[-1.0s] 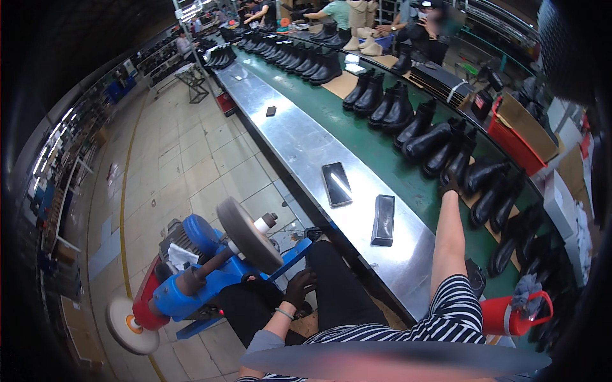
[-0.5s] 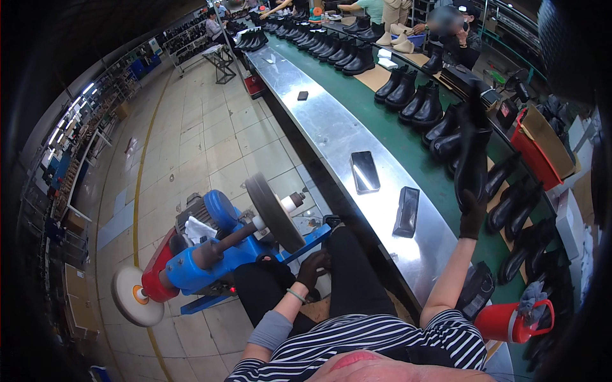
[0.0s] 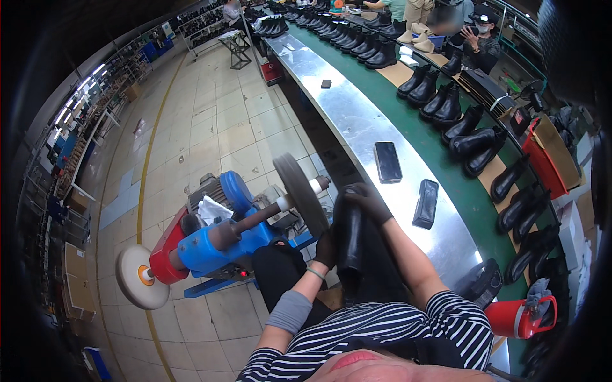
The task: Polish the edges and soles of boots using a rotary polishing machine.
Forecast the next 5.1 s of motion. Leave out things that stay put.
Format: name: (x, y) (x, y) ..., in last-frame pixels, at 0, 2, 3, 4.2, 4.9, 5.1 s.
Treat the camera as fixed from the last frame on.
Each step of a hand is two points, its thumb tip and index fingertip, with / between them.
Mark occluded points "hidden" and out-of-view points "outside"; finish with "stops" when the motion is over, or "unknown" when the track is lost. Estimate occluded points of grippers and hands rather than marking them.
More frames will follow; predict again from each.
black leather ankle boot: (350, 239) (351, 244) (307, 258) (324, 243) (331, 245) (329, 255)
left hand: (334, 230)/(341, 226) (313, 237)/(320, 234) (277, 310)/(287, 305) (309, 239)/(322, 234) (314, 239)/(325, 235) (307, 244)/(315, 240)
right hand: (349, 199)/(347, 190) (362, 252)/(351, 241) (335, 271)/(313, 241) (340, 215)/(335, 221) (346, 213)/(342, 219) (335, 201)/(324, 216)

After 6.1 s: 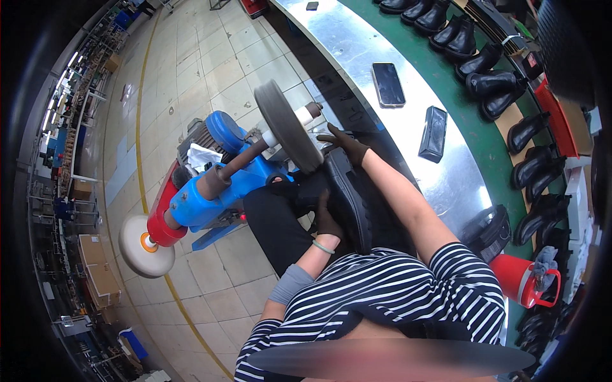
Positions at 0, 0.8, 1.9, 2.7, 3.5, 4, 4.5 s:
black leather ankle boot: (339, 196) (340, 166) (327, 175) (356, 186) (518, 118) (518, 126) (518, 126)
black leather ankle boot: (502, 100) (502, 100) (502, 100) (502, 100) (502, 100) (502, 100) (520, 107)
left hand: (325, 192)/(340, 187) (319, 175)/(323, 170) (286, 163)/(295, 150) (308, 167)/(322, 161) (349, 173)/(354, 160) (335, 178)/(339, 176) (333, 178)/(338, 177)
right hand: (329, 126)/(317, 142) (342, 182)/(345, 136) (348, 179)/(336, 156) (378, 201)/(388, 170) (526, 140)/(505, 113) (493, 120)/(491, 122) (507, 113)/(500, 112)

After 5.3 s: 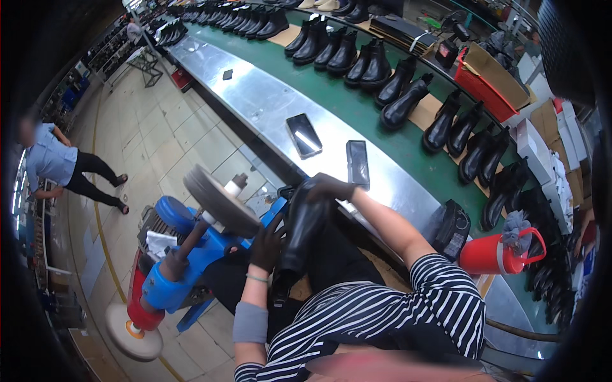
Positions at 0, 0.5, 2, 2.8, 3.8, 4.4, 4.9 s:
black leather ankle boot: (299, 234) (269, 255) (279, 252) (282, 229) (269, 249) (289, 238) (274, 231)
left hand: (280, 229)/(288, 220) (238, 249)/(241, 237) (254, 236)/(259, 225) (238, 220)/(254, 209) (232, 231)/(240, 229) (247, 237)/(257, 233) (259, 229)/(270, 220)
right hand: (308, 195)/(302, 191) (237, 201)/(234, 210) (256, 203)/(246, 200) (291, 225)/(275, 229) (297, 261)/(260, 238) (338, 247)/(315, 219) (295, 209)/(286, 205)

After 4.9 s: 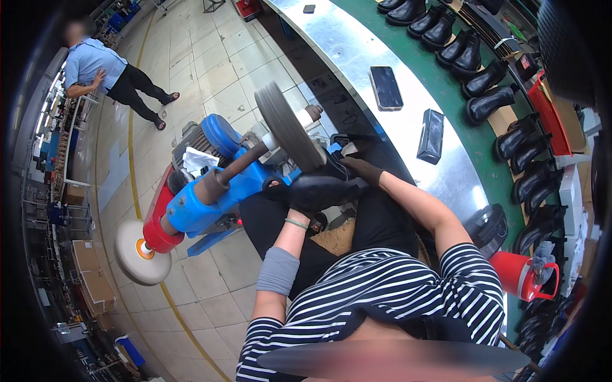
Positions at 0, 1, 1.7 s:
black leather ankle boot: (327, 184) (321, 202) (336, 204)
left hand: (310, 179)/(324, 172) (295, 187)/(302, 182) (332, 200)/(326, 188)
right hand: (345, 166)/(336, 161) (322, 143)/(312, 153) (336, 147)/(322, 148)

